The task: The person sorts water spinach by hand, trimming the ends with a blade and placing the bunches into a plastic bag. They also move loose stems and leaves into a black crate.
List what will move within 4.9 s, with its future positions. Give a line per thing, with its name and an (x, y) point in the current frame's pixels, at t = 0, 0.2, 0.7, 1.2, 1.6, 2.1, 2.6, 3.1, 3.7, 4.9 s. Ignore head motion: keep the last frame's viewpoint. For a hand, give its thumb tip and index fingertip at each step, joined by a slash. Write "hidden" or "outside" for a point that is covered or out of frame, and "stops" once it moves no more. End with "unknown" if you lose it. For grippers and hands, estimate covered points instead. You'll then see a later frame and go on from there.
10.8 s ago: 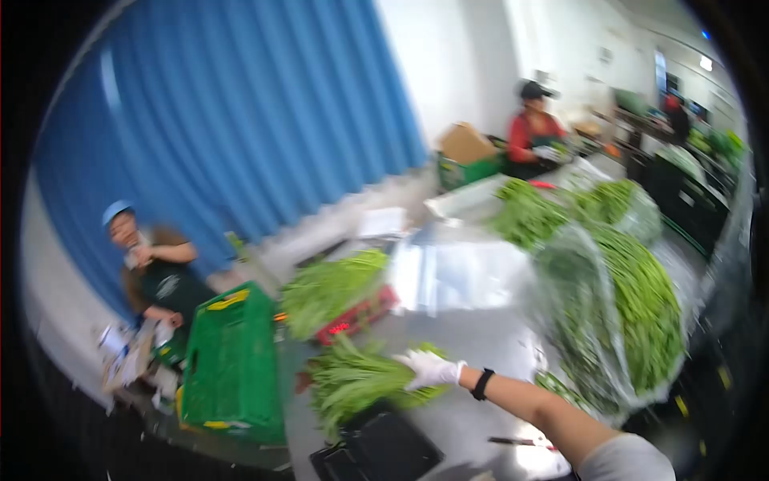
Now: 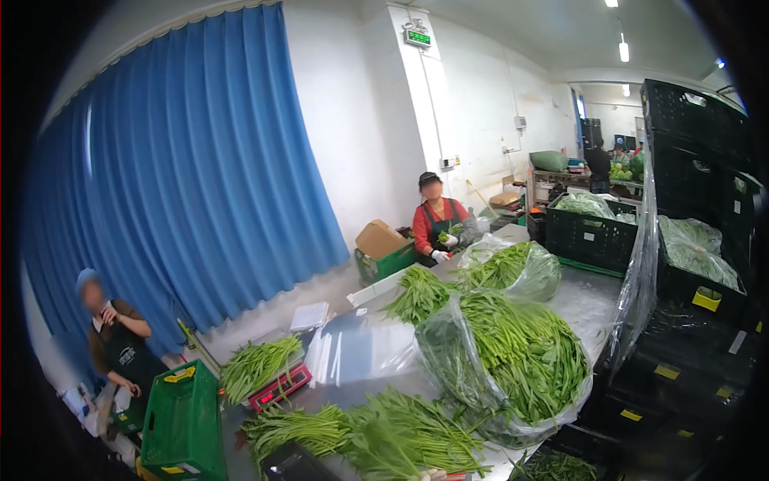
small bunch of water spinach: (394, 451) (395, 456) (398, 458) (400, 448) (431, 441) (411, 425) (418, 418) (464, 416) (441, 414) (450, 413)
left hand: (427, 478)/(435, 471) (436, 480)/(444, 474) (446, 480)/(452, 474) (423, 462)/(431, 456) (446, 458)/(456, 452) (435, 467)/(443, 459) (432, 468)/(431, 465) (445, 467)/(440, 461) (443, 453)/(453, 457) (434, 464)/(453, 472)
right hand: outside outside outside (567, 432)/(552, 442) (480, 466)/(475, 446) (451, 455)/(449, 445) (436, 447)/(441, 439) (461, 446)/(465, 439) (584, 412)/(578, 413) (442, 460)/(439, 459)

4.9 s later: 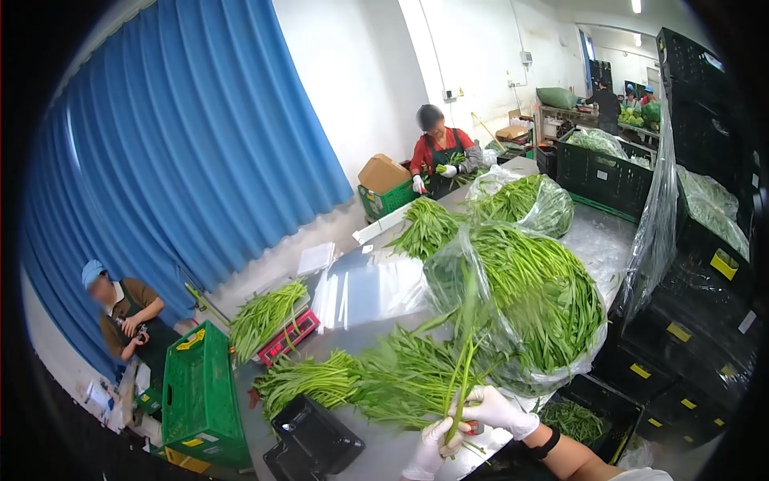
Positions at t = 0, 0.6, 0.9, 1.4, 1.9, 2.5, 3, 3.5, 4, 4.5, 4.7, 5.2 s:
small bunch of water spinach: (463, 361) (352, 377) (383, 402) (401, 372) (413, 376) (440, 381) (438, 375) (436, 372) (439, 382) (390, 405) (372, 399) (422, 385)
loose leafy water spinach stem: hidden hidden hidden hidden hidden hidden hidden hidden hidden hidden (484, 366) (611, 348)
left hand: (446, 418)/(466, 427) (416, 420)/(427, 409) (423, 426)/(436, 418) (443, 397)/(445, 385) (457, 393)/(461, 387) (482, 395)/(486, 389) (459, 378)/(465, 373) (466, 397)/(467, 382) (452, 406)/(465, 405) (419, 422)/(438, 414) (428, 416)/(435, 411) (455, 407)/(464, 405)
right hand: (454, 414)/(451, 412) (538, 386)/(531, 393) (485, 397)/(496, 391) (503, 393)/(492, 397) (475, 417)/(479, 399) (509, 407)/(505, 404) (563, 385)/(554, 372) (508, 391)/(500, 390) (480, 444)/(478, 420) (478, 379)/(479, 369) (478, 383)/(473, 376) (577, 378)/(589, 360)

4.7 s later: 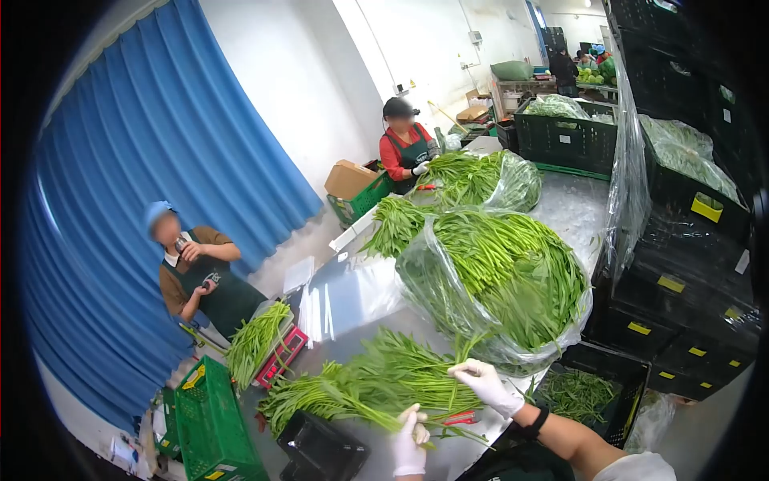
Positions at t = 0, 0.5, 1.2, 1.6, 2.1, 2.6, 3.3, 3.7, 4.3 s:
small bunch of water spinach: (354, 403) (400, 382) (346, 417) (396, 388) (422, 379) (448, 369) (453, 371) (455, 373) (460, 382)
loose leafy water spinach stem: (463, 355) (591, 317) hidden hidden hidden hidden hidden hidden hidden
left hand: (412, 412)/(419, 406) (436, 400)/(446, 396) (397, 427)/(402, 418) (447, 395)/(448, 389) unknown
right hand: (460, 373)/(453, 366) (559, 353)/(569, 333) (453, 368)/(459, 364) (475, 380)/(476, 379) unknown

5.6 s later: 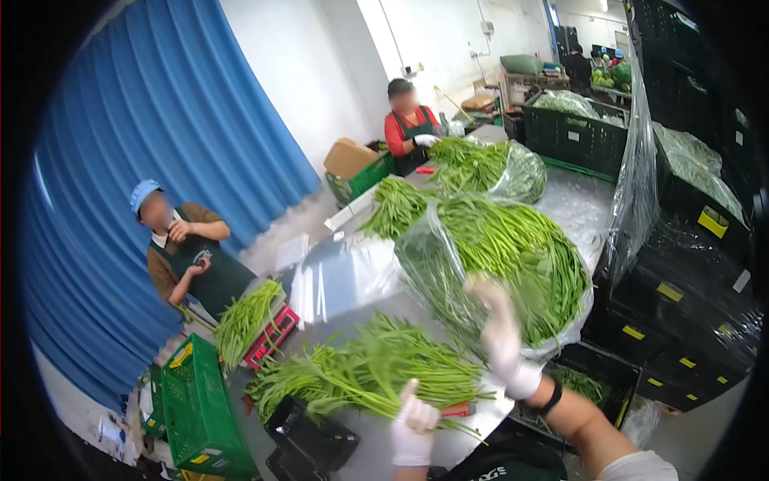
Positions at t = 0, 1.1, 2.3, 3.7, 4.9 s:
small bunch of water spinach: (354, 387) (408, 347) (448, 336) (414, 341) (414, 338)
left hand: (406, 396)/(416, 383) (462, 382)/(465, 373) (461, 378)/(469, 386) (466, 383)/(471, 387) (469, 394)/(473, 403)
right hand: (476, 324)/(478, 285) (471, 383)/(466, 386) (526, 370)/(525, 360) (471, 381)/(473, 370) (472, 376)/(479, 373)

